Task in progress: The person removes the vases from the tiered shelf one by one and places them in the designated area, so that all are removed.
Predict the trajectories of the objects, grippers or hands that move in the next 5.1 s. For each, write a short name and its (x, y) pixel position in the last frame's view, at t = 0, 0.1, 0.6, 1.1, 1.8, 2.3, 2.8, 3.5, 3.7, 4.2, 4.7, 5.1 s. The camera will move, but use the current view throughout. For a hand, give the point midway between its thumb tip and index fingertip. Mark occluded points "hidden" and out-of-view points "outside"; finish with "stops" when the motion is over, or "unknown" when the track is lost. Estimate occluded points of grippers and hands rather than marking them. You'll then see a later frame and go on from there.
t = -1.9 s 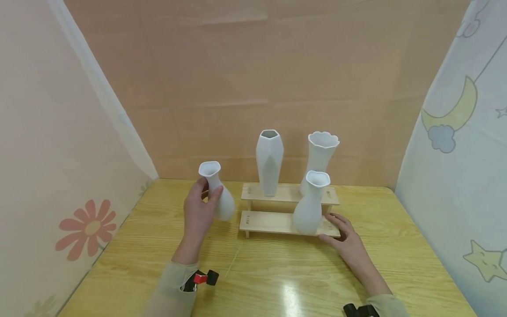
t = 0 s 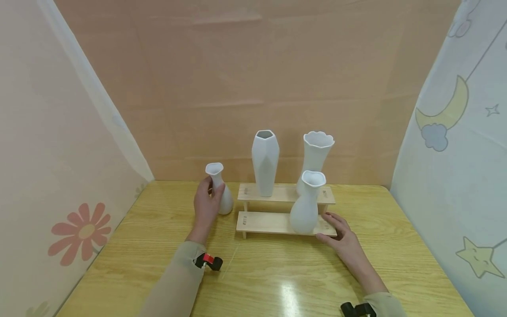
left hand: (221, 181) (221, 181) (222, 182) (221, 182) (204, 174) (238, 176) (286, 186) (311, 192) (314, 194) (318, 200) stops

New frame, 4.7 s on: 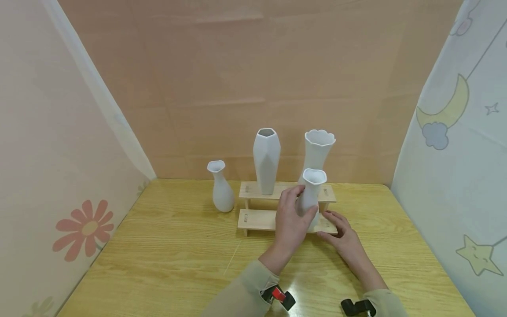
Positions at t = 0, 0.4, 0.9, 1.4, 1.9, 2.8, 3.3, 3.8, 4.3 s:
small white bulbous vase: (309, 202) (309, 201) (309, 201) (308, 201) (300, 201) (250, 203) (218, 202) (202, 197) (196, 193)
left hand: (317, 199) (317, 199) (317, 199) (316, 198) (308, 199) (254, 202) (220, 200) (202, 195) (195, 190)

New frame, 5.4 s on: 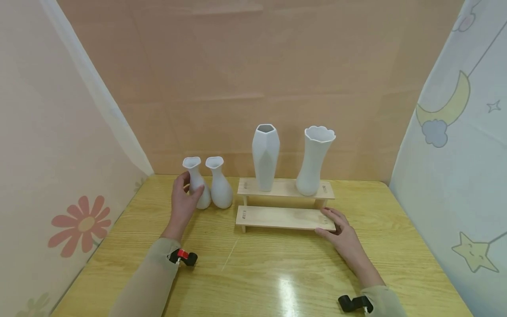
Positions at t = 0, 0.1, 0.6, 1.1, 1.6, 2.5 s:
left hand: (198, 180) (198, 180) (197, 180) (195, 180) (186, 175) (221, 159)

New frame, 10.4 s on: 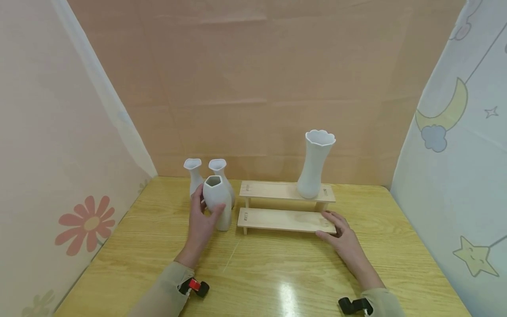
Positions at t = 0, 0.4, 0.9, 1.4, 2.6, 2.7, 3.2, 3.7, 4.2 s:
left hand: (216, 194) (207, 182) (231, 168) (263, 161) (314, 151) (315, 152) (319, 153) stops

